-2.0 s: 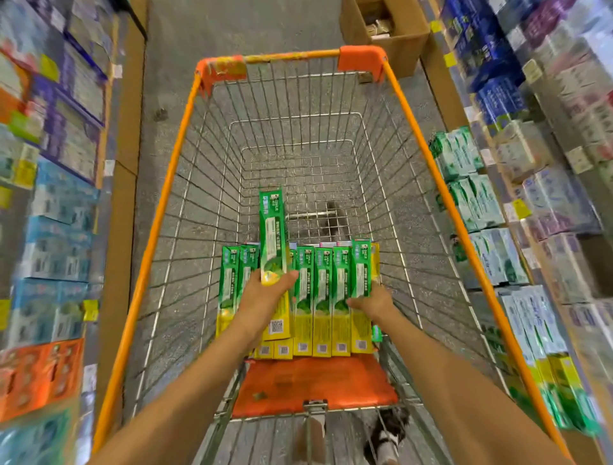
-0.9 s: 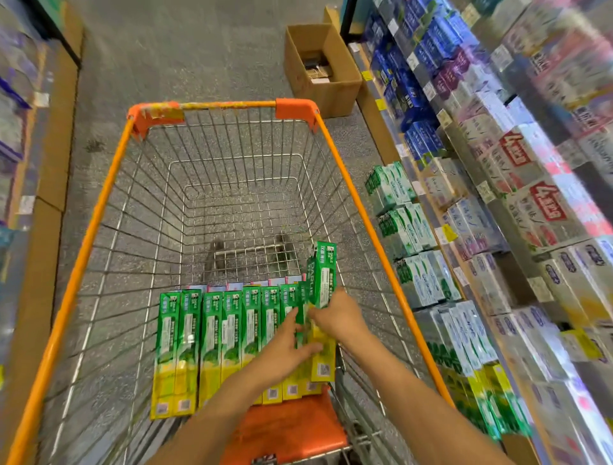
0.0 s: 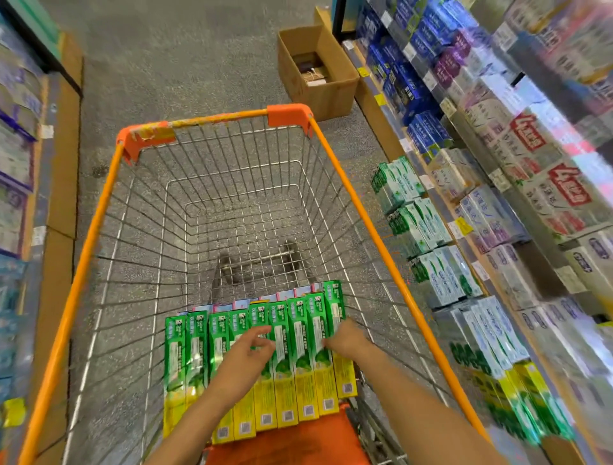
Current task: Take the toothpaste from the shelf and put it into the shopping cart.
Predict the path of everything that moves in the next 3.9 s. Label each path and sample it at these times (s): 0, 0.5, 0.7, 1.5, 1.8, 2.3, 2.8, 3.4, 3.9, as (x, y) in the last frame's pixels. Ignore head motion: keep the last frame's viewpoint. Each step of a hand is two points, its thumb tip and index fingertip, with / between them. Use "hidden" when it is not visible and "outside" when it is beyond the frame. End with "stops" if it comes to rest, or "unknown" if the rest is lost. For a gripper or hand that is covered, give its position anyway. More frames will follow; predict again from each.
green and yellow toothpaste pack: (339, 337) (336, 322) stops
green and yellow toothpaste pack: hidden hidden hidden hidden hidden hidden (546, 397) (542, 419) (502, 409)
left hand: (273, 340)/(273, 325) (486, 204)/(508, 178) outside unknown
right hand: (318, 343)/(339, 327) (584, 273)/(604, 191) outside unknown

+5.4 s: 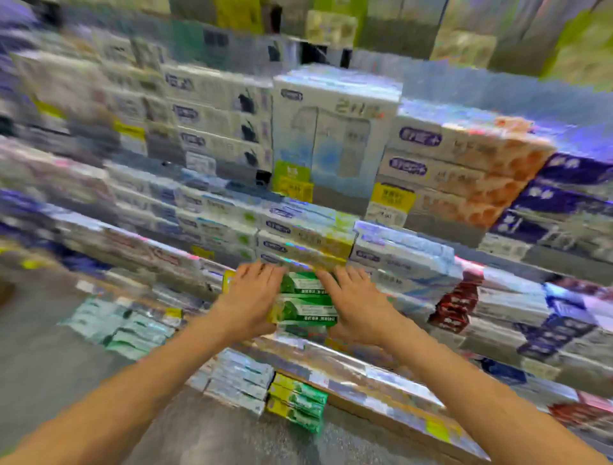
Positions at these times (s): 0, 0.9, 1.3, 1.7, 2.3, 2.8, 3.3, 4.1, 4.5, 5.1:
green and yellow toothpaste pack: (283, 283) hidden hidden hidden outside hidden hidden hidden hidden hidden
green and yellow toothpaste pack: (283, 310) hidden hidden hidden outside outside outside hidden hidden hidden

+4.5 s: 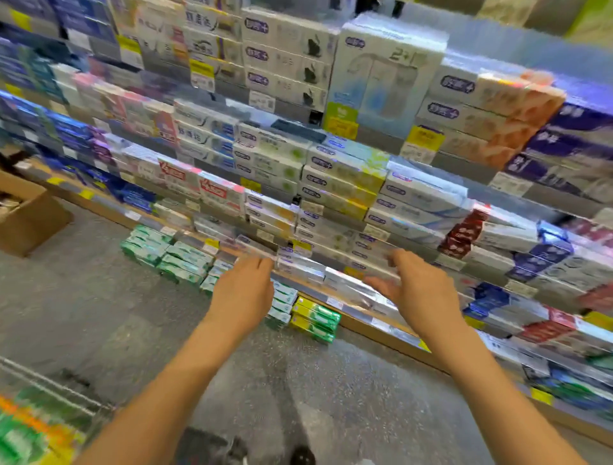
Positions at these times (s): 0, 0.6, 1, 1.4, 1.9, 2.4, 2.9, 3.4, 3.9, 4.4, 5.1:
green and yellow toothpaste pack: (317, 310) (317, 310) (317, 310) (318, 308) (317, 308) (328, 310) (368, 258) (337, 114) hidden hidden hidden
green and yellow toothpaste pack: (315, 319) (315, 319) (315, 319) (315, 316) (313, 317) (324, 319) (364, 272) (348, 151) hidden hidden hidden
left hand: (263, 293)/(263, 279) (316, 293)/(326, 271) (308, 320)/(316, 300) (313, 319)/(321, 298) (310, 318)/(316, 302) (314, 326)/(323, 308) (356, 286)/(364, 253) (355, 166)/(322, 106) unknown
right hand: (362, 289)/(384, 269) (377, 310)/(385, 289) (341, 321)/(348, 307) (323, 327)/(330, 307) (323, 326)/(330, 307) (334, 333)/(341, 316) (384, 299)/(394, 263) (383, 168)/(400, 87) unknown

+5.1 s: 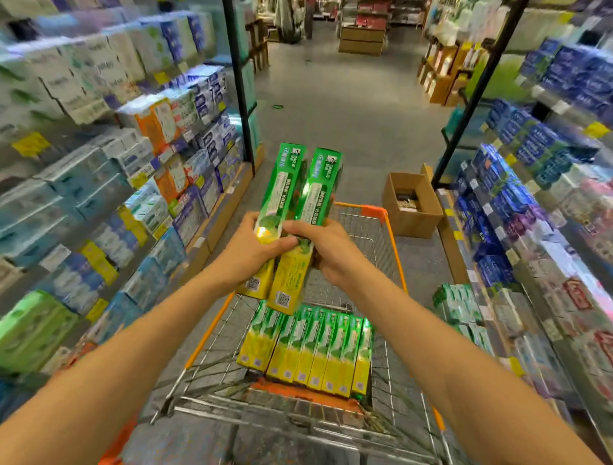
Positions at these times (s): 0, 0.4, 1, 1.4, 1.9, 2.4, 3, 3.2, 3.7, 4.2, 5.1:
green and yellow toothpaste pack: (273, 219) (258, 252) (248, 274) (257, 283) (303, 280) (298, 335) stops
green and yellow toothpaste pack: (306, 230) (306, 271) (284, 338) (283, 329) stops
left hand: (303, 239)/(274, 218) (273, 265)/(255, 254) (258, 290)/(247, 272) (264, 300)/(253, 280) (308, 305)/(294, 278) (275, 314)/(271, 301) (280, 320)/(284, 307) (325, 289)/(328, 270) outside outside outside
right hand: (282, 229)/(284, 222) (292, 267)/(298, 269) (270, 333)/(296, 336) (278, 327)/(296, 327) (291, 278)/(299, 282) (287, 325)/(315, 325) (299, 311)/(319, 310) (339, 291)/(363, 276) outside unknown

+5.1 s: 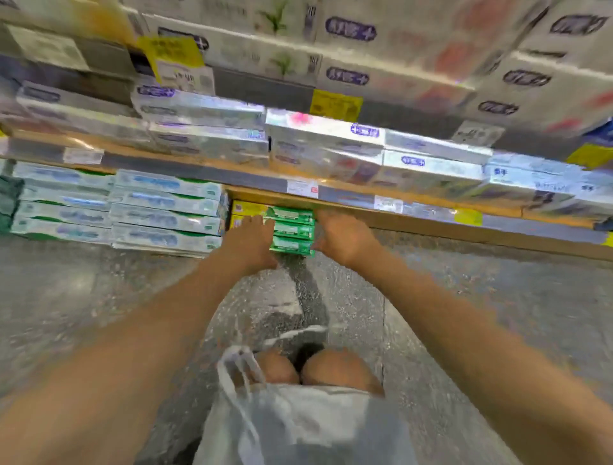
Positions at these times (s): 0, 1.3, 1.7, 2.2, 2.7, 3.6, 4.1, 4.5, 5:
green and yellow toothpaste pack: (273, 213) (311, 162) hidden hidden hidden hidden hidden hidden hidden
green and yellow toothpaste pack: (273, 228) (308, 198) hidden hidden hidden hidden hidden hidden hidden
left hand: (277, 263)/(268, 220) (316, 209)/(318, 143) unknown
right hand: (310, 242)/(316, 217) (358, 218)/(352, 157) unknown

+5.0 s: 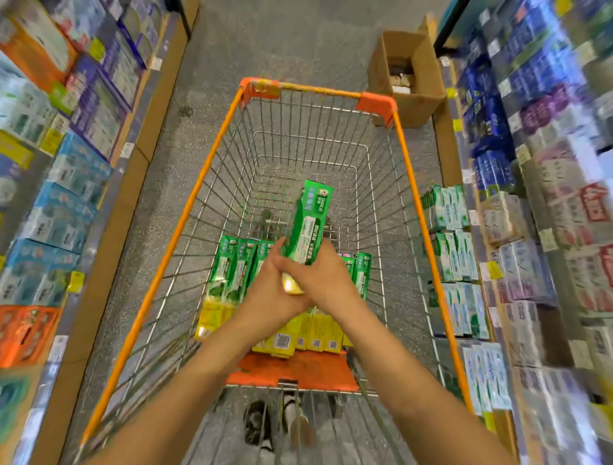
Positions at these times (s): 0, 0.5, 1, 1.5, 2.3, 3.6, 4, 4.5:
green and yellow toothpaste pack: (300, 264) (313, 300) (308, 307) hidden hidden hidden hidden hidden
green and yellow toothpaste pack: hidden hidden hidden hidden outside (493, 440) (482, 451) (456, 436)
left hand: (326, 299)/(292, 240) (280, 288)/(259, 250) (246, 299)/(234, 256) outside outside (469, 424)/(485, 431) (472, 450)/(484, 454) (448, 433)/(466, 436)
right hand: (273, 255)/(291, 248) (298, 291)/(331, 281) (305, 286)/(329, 281) outside outside (486, 458)/(498, 456) outside (452, 452)/(471, 451)

